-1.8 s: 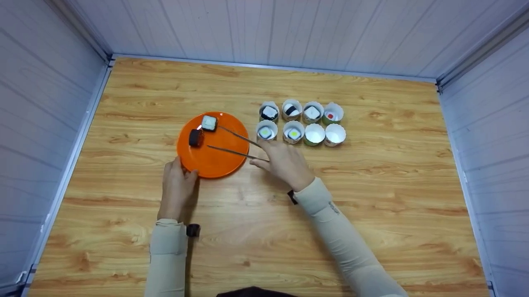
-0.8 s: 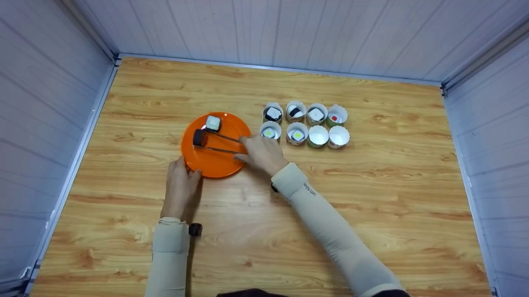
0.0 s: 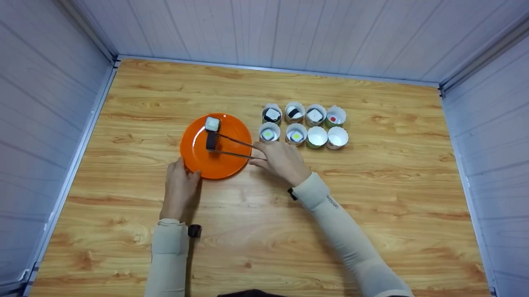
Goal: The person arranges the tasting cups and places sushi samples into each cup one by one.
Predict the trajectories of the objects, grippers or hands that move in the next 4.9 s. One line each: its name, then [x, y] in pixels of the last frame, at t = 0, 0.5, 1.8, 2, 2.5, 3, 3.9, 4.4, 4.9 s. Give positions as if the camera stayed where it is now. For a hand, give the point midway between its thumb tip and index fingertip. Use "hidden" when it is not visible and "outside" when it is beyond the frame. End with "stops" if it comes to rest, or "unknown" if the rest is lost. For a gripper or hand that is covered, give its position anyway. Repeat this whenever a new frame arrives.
metal tongs: [241, 148] [278, 149] [343, 151] [343, 151] [341, 149] [333, 147] [253, 133] [237, 131] [235, 131]
dark seaweed-wrapped sushi with red topping: [212, 141] [247, 137] [319, 135] stops
right hand: [248, 153] [283, 152] [348, 157] [348, 158] [348, 159] [338, 154] [262, 138] [247, 136] [242, 135]

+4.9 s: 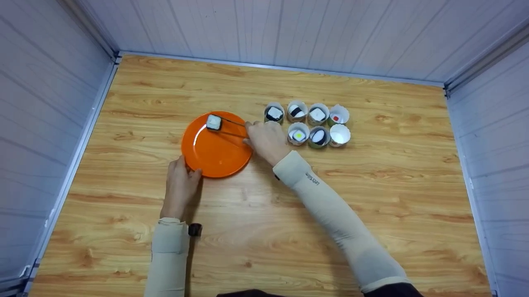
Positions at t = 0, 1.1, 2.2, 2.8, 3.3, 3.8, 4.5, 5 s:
metal tongs: [236, 130] [305, 136] [363, 150] [364, 150] [359, 145] [351, 149] [313, 151] [273, 151]
square sushi roll with white top: [214, 123] [279, 123] [342, 132] [341, 137] stops
right hand: [244, 134] [310, 144] [366, 159] [367, 161] [365, 156] [354, 156] [319, 158] [284, 157]

